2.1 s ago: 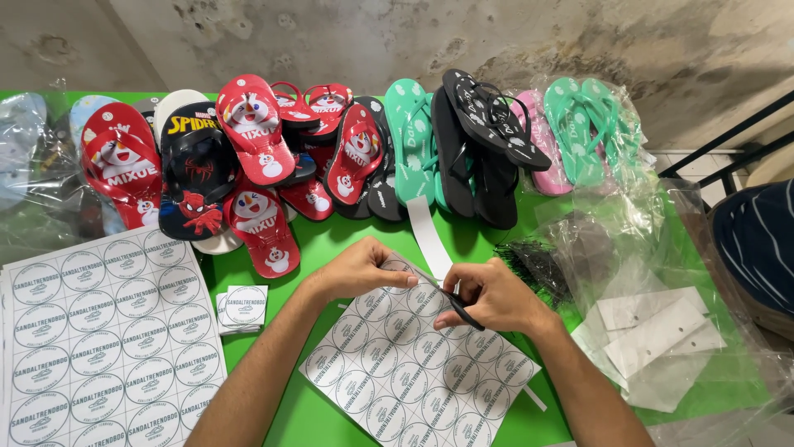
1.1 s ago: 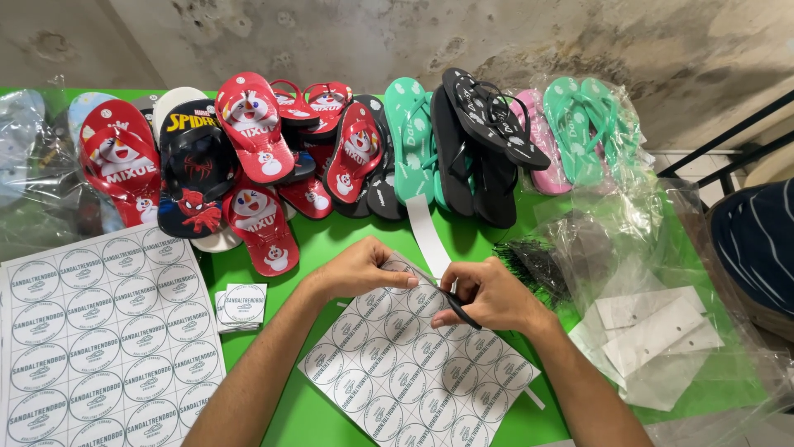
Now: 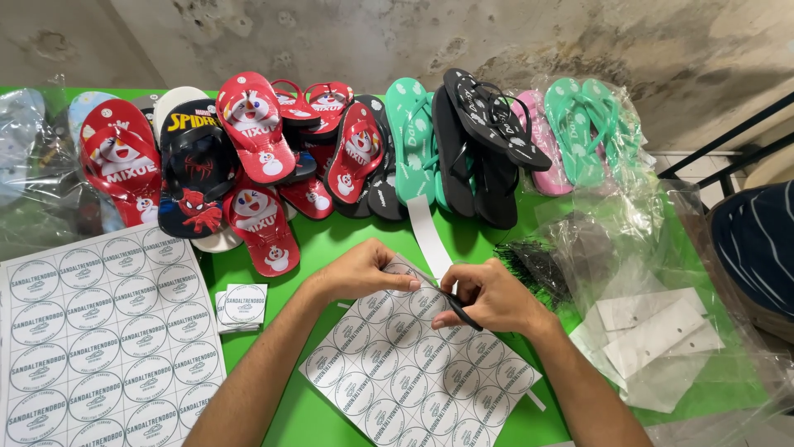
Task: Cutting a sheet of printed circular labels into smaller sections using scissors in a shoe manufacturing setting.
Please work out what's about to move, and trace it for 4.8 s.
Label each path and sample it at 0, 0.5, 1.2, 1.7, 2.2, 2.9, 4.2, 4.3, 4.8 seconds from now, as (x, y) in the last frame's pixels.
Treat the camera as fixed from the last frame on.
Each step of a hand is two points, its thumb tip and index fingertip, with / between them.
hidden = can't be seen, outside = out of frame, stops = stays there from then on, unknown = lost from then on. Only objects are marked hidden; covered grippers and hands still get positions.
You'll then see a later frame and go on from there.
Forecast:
left hand: (416, 287)/(405, 293) (417, 289)/(407, 294) (418, 289)/(405, 295) (418, 291)/(403, 296) (420, 291)/(403, 298) (419, 293)/(402, 297) (415, 259)/(415, 270) stops

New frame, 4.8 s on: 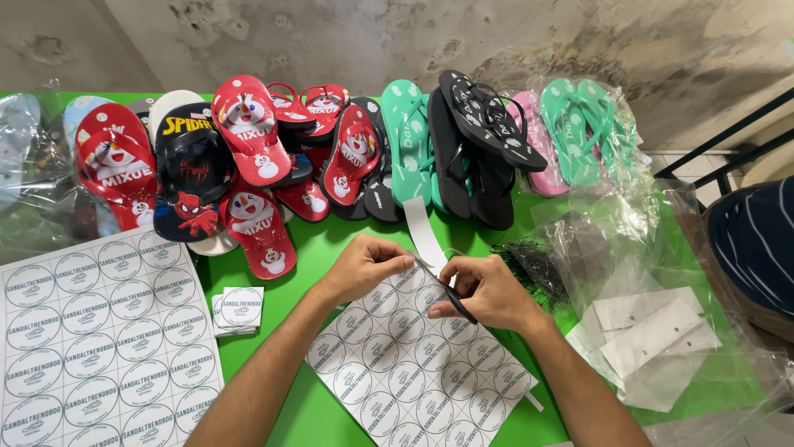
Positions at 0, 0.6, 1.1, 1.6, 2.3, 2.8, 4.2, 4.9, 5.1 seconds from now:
sheet of printed circular labels: (419, 360) (421, 362) (421, 364) (422, 366) (420, 366) (420, 367) (435, 307) (423, 237) (424, 232)
black-handled scissors: (448, 291) (447, 292) (446, 293) (447, 294) (445, 293) (445, 294) (509, 227) (532, 228) (542, 225)
left hand: (411, 264)/(413, 271) (413, 267)/(416, 275) (413, 268)/(417, 276) (413, 269)/(417, 278) (413, 270)/(417, 278) (414, 271)/(417, 278) (362, 222)/(368, 226) (325, 204)/(331, 206) (322, 203)/(329, 207)
right hand: (430, 315)/(445, 292) (429, 315)/(444, 292) (429, 316)/(443, 293) (429, 317)/(443, 294) (426, 318)/(443, 295) (425, 318)/(441, 295) (522, 233)/(492, 237) (504, 227)/(515, 216) (517, 222)/(529, 212)

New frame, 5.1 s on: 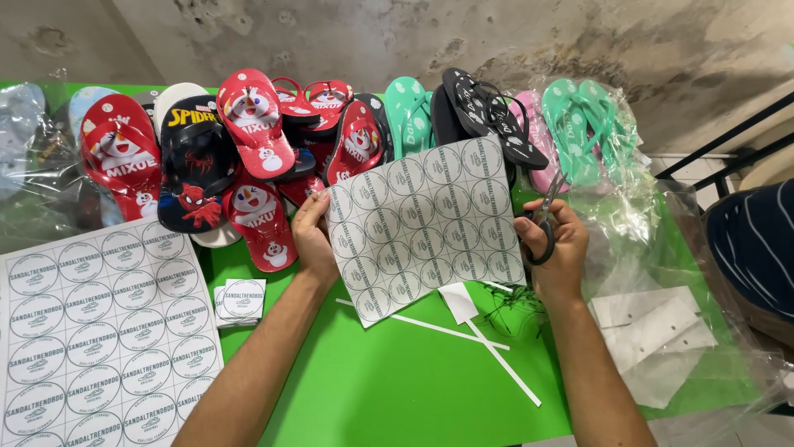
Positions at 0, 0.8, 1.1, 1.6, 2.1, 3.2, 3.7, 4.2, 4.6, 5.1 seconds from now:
sheet of printed circular labels: (426, 226) (454, 206) (452, 195) (404, 128) (415, 148) (341, 163) (334, 173) (345, 174) stops
black-handled scissors: (542, 220) (584, 222) (592, 217) (531, 229) (489, 236) (444, 272) (433, 282) stops
left hand: (324, 197)/(331, 200) (402, 237)/(403, 216) (399, 231)/(400, 217) (383, 216)/(386, 207) (419, 243)/(424, 236) (402, 229)/(415, 238) (407, 227)/(413, 238) (412, 231)/(415, 238) stops
right hand: (517, 217)/(529, 208) (551, 210)/(582, 210) (571, 202)/(589, 205) (510, 211)/(525, 208) (459, 242)/(477, 224) (423, 289)/(428, 269) (414, 293)/(419, 287) stops

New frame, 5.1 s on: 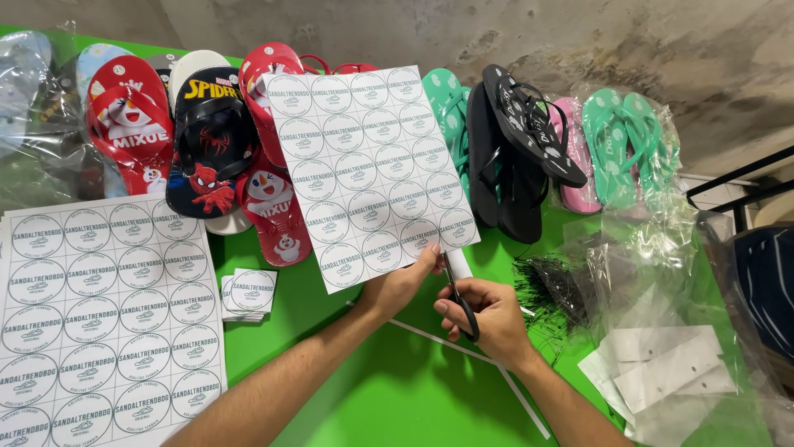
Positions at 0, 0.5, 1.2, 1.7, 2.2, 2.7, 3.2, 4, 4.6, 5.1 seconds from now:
sheet of printed circular labels: (372, 175) (372, 175) (369, 175) (369, 175) (370, 176) (372, 175) (376, 176) (382, 179) stops
left hand: (438, 246)/(442, 249) (437, 245)/(441, 250) (438, 246)/(440, 252) (437, 245)/(438, 254) (434, 247)/(437, 254) (437, 247)/(439, 255) (436, 250)/(441, 258) (439, 250)/(443, 261) stops

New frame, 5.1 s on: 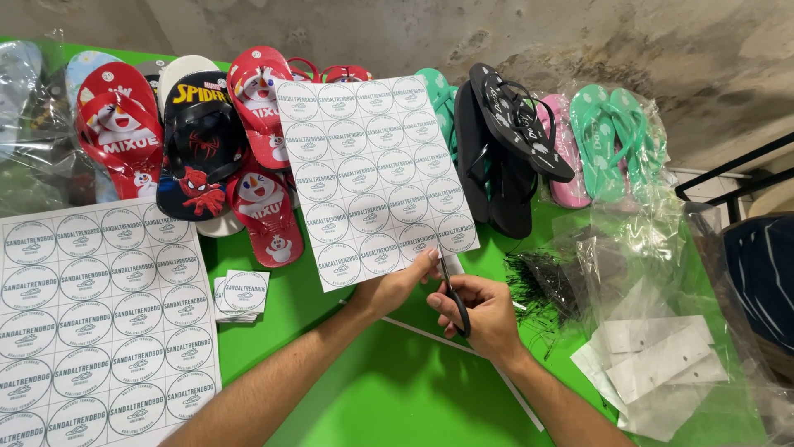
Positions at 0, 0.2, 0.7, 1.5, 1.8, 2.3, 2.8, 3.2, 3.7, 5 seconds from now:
sheet of printed circular labels: (376, 179) (376, 178) (379, 180) (381, 180) (380, 180) (382, 181) (383, 181) (386, 182) stops

